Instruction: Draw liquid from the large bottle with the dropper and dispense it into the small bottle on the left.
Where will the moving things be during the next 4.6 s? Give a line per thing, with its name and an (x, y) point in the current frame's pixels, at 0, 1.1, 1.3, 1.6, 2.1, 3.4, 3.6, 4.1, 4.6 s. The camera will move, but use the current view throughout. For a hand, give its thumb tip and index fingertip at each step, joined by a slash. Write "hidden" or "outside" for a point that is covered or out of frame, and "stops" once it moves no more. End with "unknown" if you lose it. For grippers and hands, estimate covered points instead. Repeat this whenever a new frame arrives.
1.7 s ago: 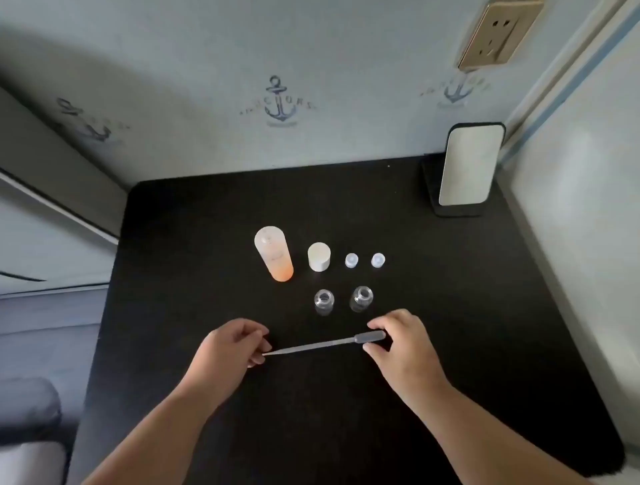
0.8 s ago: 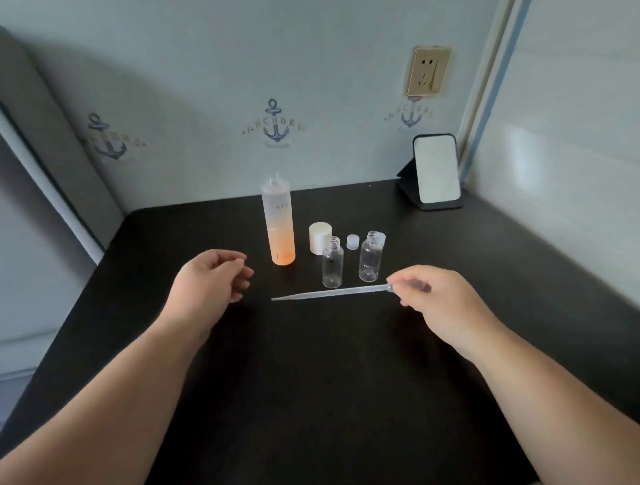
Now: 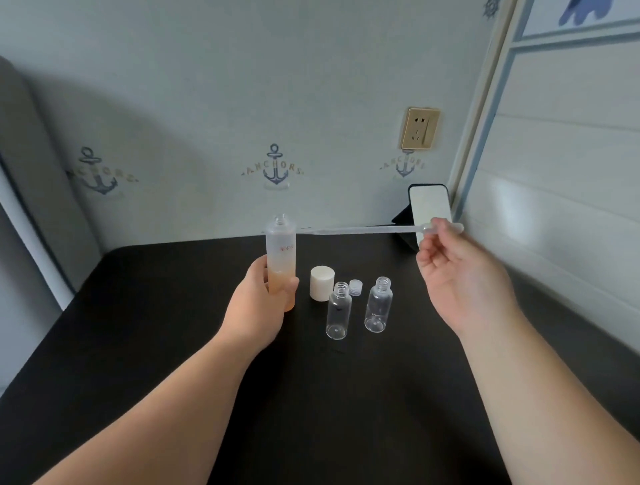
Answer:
clear plastic dropper: (378, 229) (399, 231) (400, 234) (394, 224) (358, 229) (400, 225) (402, 235) (400, 255) (404, 256)
large frosted orange bottle: (281, 262) (290, 265) (291, 265) (286, 265) (293, 268) (289, 263) (285, 262) (280, 271) (285, 267)
left hand: (291, 274)/(273, 255) (294, 287)/(296, 263) (290, 288)/(290, 268) (284, 286)/(285, 265) (287, 290)/(290, 263) (289, 286)/(285, 267) (293, 284)/(283, 265) (299, 286)/(270, 258) (320, 313)/(325, 294)
right hand: (437, 226)/(431, 222) (459, 232)/(454, 229) (457, 229)/(453, 230) (444, 212)/(438, 217) (404, 206)/(401, 209) (468, 213)/(459, 215) (469, 225)/(459, 226) (457, 247)/(448, 246) (463, 249)/(454, 248)

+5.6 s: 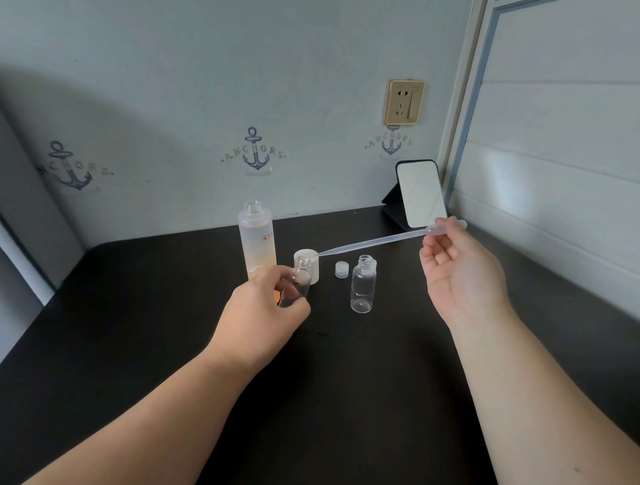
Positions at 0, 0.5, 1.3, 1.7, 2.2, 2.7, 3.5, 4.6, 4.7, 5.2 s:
clear plastic dropper: (390, 239) (376, 251) (356, 271) (360, 268) (377, 251) (384, 244) (371, 245) (373, 220) (374, 219) (383, 227)
large frosted orange bottle: (258, 248) (258, 248) (258, 248) (258, 248) (258, 248) (258, 248) (260, 254) (269, 255) (270, 256) (278, 261)
small clear bottle: (297, 282) (305, 295) (297, 310) (299, 308) (297, 305) (296, 317) stops
left hand: (300, 299)/(299, 283) (304, 307)/(309, 297) (306, 325)/(317, 299) (305, 323)/(313, 292) (304, 324)/(300, 300) (303, 331)/(296, 294) (273, 277)/(251, 254) (274, 281)/(264, 249) (274, 283)/(267, 257) (270, 288)/(272, 256)
right hand: (444, 221)/(434, 222) (421, 220)/(417, 225) (397, 238)/(391, 240) (401, 236)/(397, 240) (432, 221)/(426, 223) (434, 224)/(432, 223) (424, 225)/(420, 229) (436, 222)/(425, 218) (436, 221)/(425, 219) (439, 218)/(441, 218)

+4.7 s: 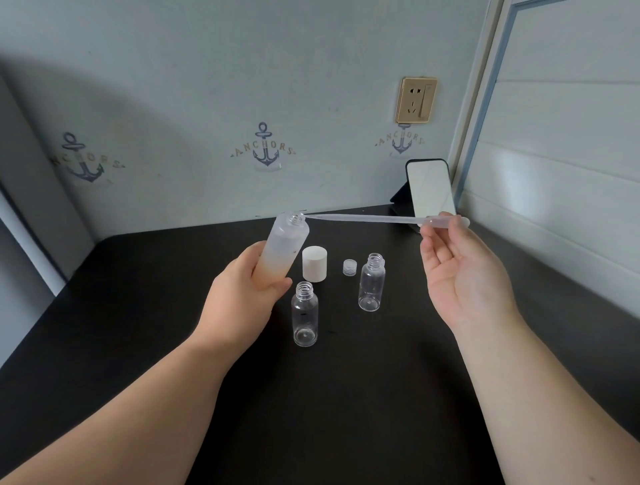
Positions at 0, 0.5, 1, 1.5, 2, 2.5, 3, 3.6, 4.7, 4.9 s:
clear plastic dropper: (385, 218) (395, 226) (363, 241) (358, 246) (388, 226) (390, 231) (387, 246) (390, 249) (387, 259) (386, 259)
large frosted orange bottle: (280, 252) (287, 258) (299, 264) (302, 265) (294, 259) (272, 248) stops
left hand: (283, 279)/(277, 253) (279, 284)/(281, 253) (278, 289)/(293, 257) (281, 287)/(295, 256) (279, 284)/(286, 253) (284, 272)/(274, 253) (271, 276)/(259, 249) (319, 328)/(311, 310) (317, 323)/(324, 300) (319, 323)/(325, 301)
right hand: (449, 221)/(437, 219) (452, 218)/(454, 218) (409, 228)/(404, 228) (405, 230)/(393, 228) (456, 215)/(443, 212) (455, 216)/(447, 223) (447, 218)/(436, 226) (448, 218)/(439, 221) (434, 229)/(435, 230) (437, 228)/(437, 226)

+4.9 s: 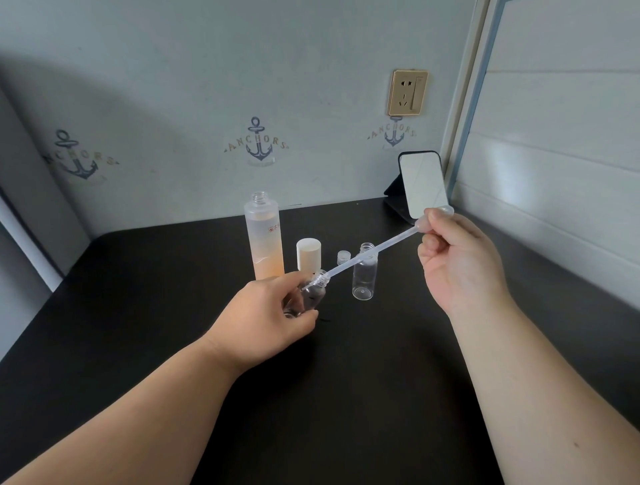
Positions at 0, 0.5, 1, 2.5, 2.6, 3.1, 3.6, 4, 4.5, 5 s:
clear plastic dropper: (378, 248) (389, 235) (386, 223) (373, 225) (367, 229) (344, 243) (365, 231) (386, 214) (386, 231) (388, 238)
large frosted orange bottle: (265, 241) (265, 241) (265, 241) (287, 254) (292, 256) (304, 259) (300, 257) (283, 247) (268, 246) (269, 248)
left hand: (313, 311)/(319, 289) (324, 316)/(314, 298) (252, 256)/(239, 240) (276, 276)/(276, 244) (281, 278)/(281, 245) (286, 281)/(290, 246) (285, 279)/(282, 244) (278, 270)/(274, 242) (281, 262)/(260, 238) (262, 261)/(248, 236)
right hand: (427, 216)/(426, 214) (443, 213)/(436, 209) (441, 213)/(433, 209) (421, 215)/(420, 214) (413, 216)/(410, 215) (378, 233)/(373, 227) (414, 215)/(403, 213) (445, 209)/(438, 207) (439, 209)/(434, 212) (439, 208)/(432, 207)

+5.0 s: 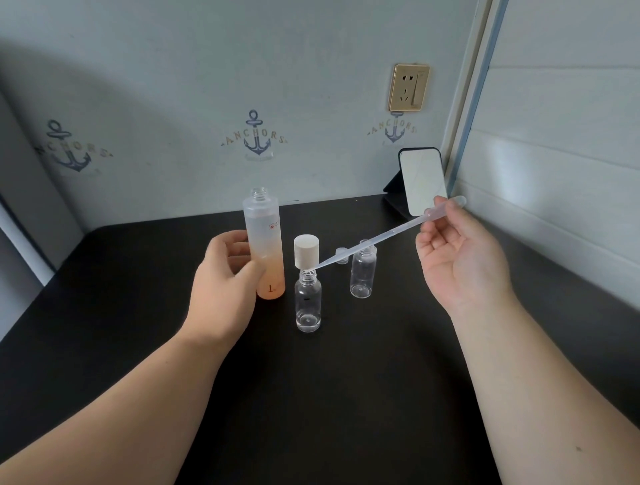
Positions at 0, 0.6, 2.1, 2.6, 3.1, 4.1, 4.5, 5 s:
clear plastic dropper: (387, 235) (387, 235) (389, 236) (391, 231) (379, 214) (386, 210) (365, 227) (341, 242)
large frosted orange bottle: (265, 244) (264, 237) (264, 237) (264, 237) (265, 241) (280, 243) (294, 256) (299, 258)
left hand: (259, 258)/(245, 232) (320, 318)/(310, 298) (319, 311)/(315, 291) (311, 305)/(308, 285) (285, 258)/(254, 229) (279, 269)/(278, 244) (283, 278)/(285, 241) (286, 278)/(288, 243)
right hand: (439, 205)/(433, 204) (438, 201)/(436, 204) (441, 208)/(441, 206) (447, 209)/(441, 206) (437, 208)/(429, 204) (446, 201)/(448, 199) (407, 212)/(406, 212) (375, 232)/(371, 224)

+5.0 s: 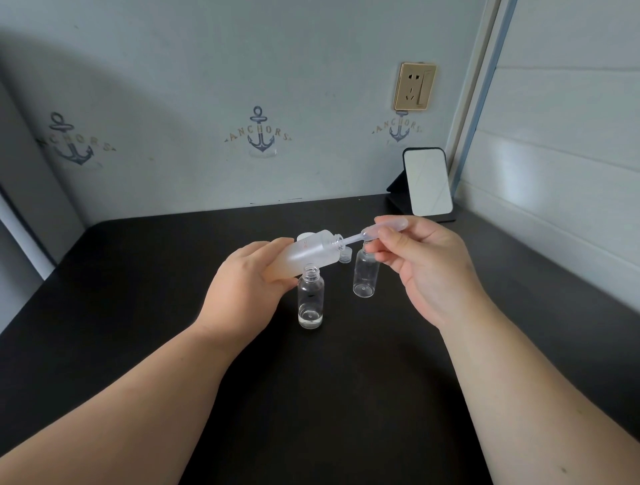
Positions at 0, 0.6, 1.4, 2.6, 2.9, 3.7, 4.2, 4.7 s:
clear plastic dropper: (346, 241) (385, 219) (391, 225) (392, 234) (392, 234) (393, 238) (394, 237) (395, 230)
large frosted orange bottle: (303, 256) (295, 251) (271, 240) (265, 235) stops
left hand: (289, 276)/(291, 241) (283, 273)/(280, 234) (287, 255)/(274, 238) (312, 291)/(306, 278) (321, 304)/(307, 300) (318, 307)/(310, 295) (318, 306)/(313, 292) (294, 266)/(297, 267)
right hand: (380, 231)/(376, 223) (439, 206)/(434, 202) (454, 205)/(446, 205) (447, 205)/(445, 208) (447, 205)/(447, 207) (443, 209)/(443, 207) (445, 208)/(444, 205) (458, 208)/(449, 205)

